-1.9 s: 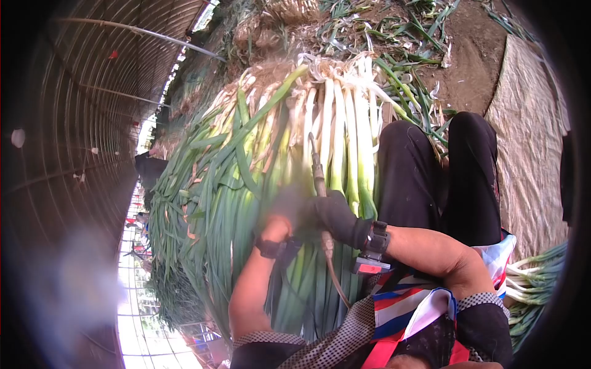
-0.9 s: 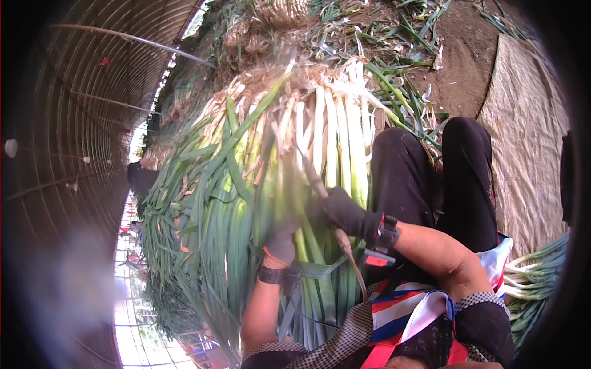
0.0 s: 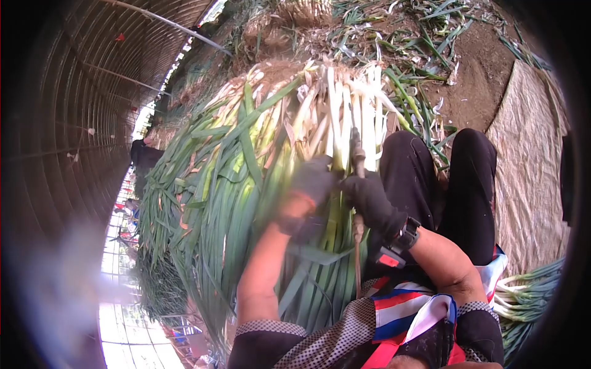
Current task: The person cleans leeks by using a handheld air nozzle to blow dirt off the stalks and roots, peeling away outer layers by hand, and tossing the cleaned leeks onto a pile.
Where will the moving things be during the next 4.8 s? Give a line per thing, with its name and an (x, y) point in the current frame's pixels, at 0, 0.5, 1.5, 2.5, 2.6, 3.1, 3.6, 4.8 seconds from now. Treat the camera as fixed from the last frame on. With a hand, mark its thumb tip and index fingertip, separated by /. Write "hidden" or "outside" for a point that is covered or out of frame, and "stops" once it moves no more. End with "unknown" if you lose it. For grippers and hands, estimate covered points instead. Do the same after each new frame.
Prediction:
metal air nozzle with hose: (358, 164) (311, 208) (320, 202) (325, 164) (324, 157) (320, 167) (319, 193) (349, 140)
single leek: hidden (285, 170) (289, 178) (294, 190) (290, 186) (265, 179) (289, 165) (344, 151)
left hand: (337, 173)/(331, 167) (286, 183)/(279, 178) (296, 197)/(286, 179) (303, 226)/(292, 220) (306, 224)/(297, 217) (284, 199)/(290, 197) (306, 189)/(299, 183) (356, 188)/(352, 189)
right hand: (342, 189)/(336, 190) (302, 232)/(300, 231) (307, 223)/(303, 227) (315, 195)/(306, 186) (313, 186)/(305, 178) (307, 200)/(305, 198) (307, 221)/(307, 217) (345, 147)/(340, 161)

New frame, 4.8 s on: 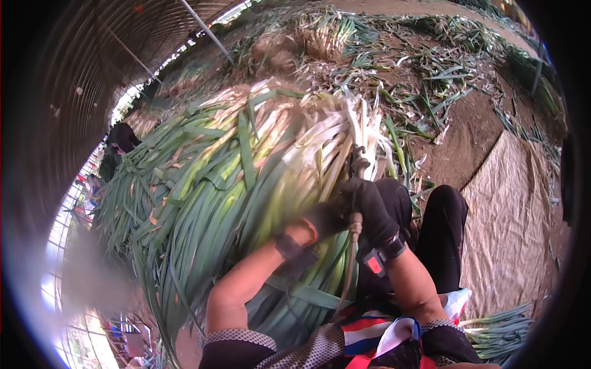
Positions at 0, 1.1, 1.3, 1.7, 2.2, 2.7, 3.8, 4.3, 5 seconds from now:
metal air nozzle with hose: (357, 175) (302, 235) (301, 236) (299, 240) (306, 218) (301, 212) (321, 210) (308, 227) (300, 230)
single leek: (347, 184) (349, 202) stops
single leek: hidden (288, 197) (286, 201) (279, 201) (289, 198) (282, 216) (297, 189) (317, 204) (317, 204)
left hand: (343, 221)/(339, 221) (298, 204)/(284, 194) (283, 196)/(279, 196) (277, 193)/(272, 195) (290, 215)/(288, 204) (282, 260)/(278, 252) (311, 200)/(309, 181) (289, 219)/(286, 213) (280, 192)/(273, 182)
right hand: (352, 181)/(344, 192) (285, 255)/(283, 259) (286, 256)/(281, 259) (285, 269)/(283, 266) (288, 236)/(285, 241) (284, 238)/(282, 237) (301, 231)/(299, 230) (293, 239)/(292, 248) (283, 251)/(285, 254)

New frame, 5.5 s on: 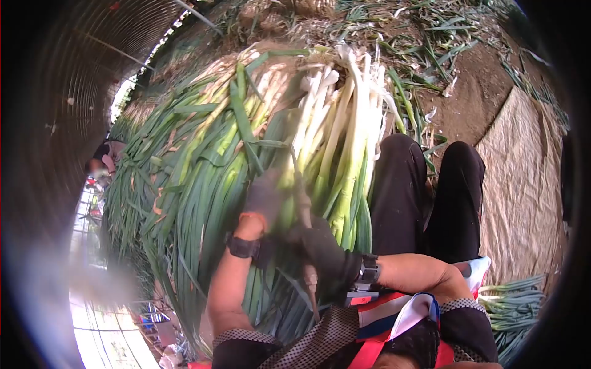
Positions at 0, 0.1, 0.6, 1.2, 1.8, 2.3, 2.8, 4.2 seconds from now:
metal air nozzle with hose: (304, 210) (306, 211) (305, 191) (302, 174) (298, 179) (314, 180) (341, 183) (331, 194)
single leek: (288, 175) (286, 181) (282, 184) (285, 193) (281, 208) (293, 212) (332, 185) (327, 159)
left hand: (289, 189)/(282, 172) (285, 193)/(277, 178) (281, 205)/(276, 188) (281, 235)/(282, 226) (269, 241)/(293, 238) (297, 270)/(288, 257) (305, 227)/(309, 217) (274, 74)/(280, 72)
right hand: (288, 231)/(288, 232) (288, 233)/(287, 233) (286, 223)/(285, 217) (284, 201)/(285, 202) (285, 206)/(282, 206) (294, 202)/(292, 206) (319, 220)/(317, 216) (313, 214)/(315, 218)

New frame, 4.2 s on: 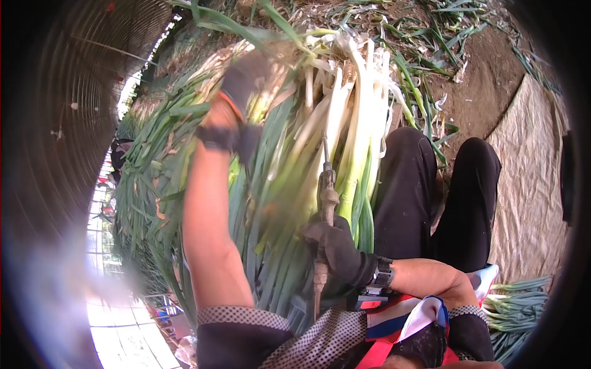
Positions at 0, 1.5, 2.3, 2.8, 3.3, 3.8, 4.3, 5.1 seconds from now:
metal air nozzle with hose: (328, 205) (316, 220) (316, 189) (323, 191) (312, 217) (294, 222) (323, 201) (316, 166)
bunch of leeks: hidden hidden (228, 151) (295, 135) (290, 161) (287, 165) (287, 165) (281, 175)
torn green leek leaf: hidden hidden hidden hidden hidden (281, 125) (366, 76) (337, 45)
left hand: (262, 72)/(269, 69) (312, 179)/(286, 167) (245, 180)/(219, 163) (305, 137)/(289, 120) (289, 191)/(280, 177) (263, 117)/(266, 118) (281, 105)/(276, 104) (292, 198)/(272, 183)
right hand: (308, 226)/(311, 231) (298, 242)/(297, 243) (303, 216)/(305, 214) (305, 223)/(305, 222) (295, 246)/(297, 244) (288, 252)/(290, 250) (306, 224)/(305, 225) (298, 194)/(291, 191)

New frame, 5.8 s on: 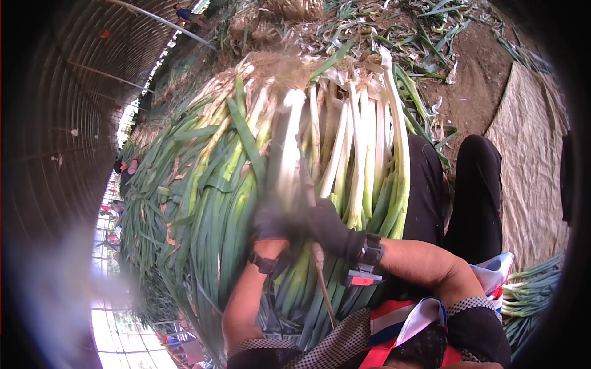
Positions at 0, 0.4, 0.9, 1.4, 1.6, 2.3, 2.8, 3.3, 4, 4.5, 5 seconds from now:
metal air nozzle with hose: (308, 192) (315, 198) (319, 194) (331, 188) (328, 188) (327, 180) (349, 187) (375, 194) (380, 184) (441, 163) hidden
bunch of leeks: (286, 189) (288, 193) (289, 188) (297, 184) (292, 184) (294, 184) (310, 200) (324, 208) (338, 199) (314, 201) (340, 159)
left hand: (294, 211)/(276, 200) (298, 201)/(288, 192) (294, 203)/(299, 203) (300, 193)/(299, 200) (298, 190)/(298, 200) (308, 199)/(293, 203) (316, 201)/(299, 201) (329, 212)/(307, 207) (324, 217)/(320, 212) (332, 201)/(314, 200) (353, 162)/(334, 162)
right hand: (299, 219)/(292, 218) (302, 226)/(296, 225) (304, 220)/(302, 217) (312, 212)/(308, 209) (312, 213)/(308, 209) (316, 214)/(318, 217) (334, 224)/(330, 217) (359, 223)/(356, 231) (375, 204)/(374, 215) (430, 176)/(427, 191) (405, 110)/(416, 105)

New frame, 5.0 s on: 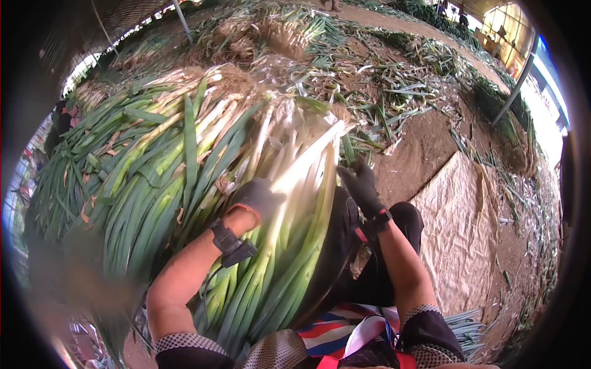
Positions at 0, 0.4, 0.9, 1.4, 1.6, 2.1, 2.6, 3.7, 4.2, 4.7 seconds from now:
bunch of leeks: (277, 190) (302, 192) (326, 210) (322, 210) (322, 213) (325, 211) (324, 214) (311, 204) (314, 209) (311, 225)
pale green leek peel: (314, 105) (314, 105) (314, 105) (361, 84) hidden hidden hidden hidden hidden hidden
left hand: (286, 196)/(266, 192) (308, 202)/(291, 195) (341, 248)/(320, 199) (321, 242)/(309, 201) (324, 243)/(312, 206) (324, 242)/(311, 205) (325, 245)/(313, 208) (311, 213)/(308, 199) (309, 231)/(307, 208) (308, 238)/(309, 219)
right hand: (344, 166)/(354, 165) (336, 175)/(335, 175) (357, 162)/(373, 138) (379, 83)/(387, 79) (357, 151)/(360, 147) (401, 99)/(410, 100) (394, 112)/(396, 116) (383, 124)/(385, 125) (332, 132)/(336, 129) (319, 103)/(319, 99)

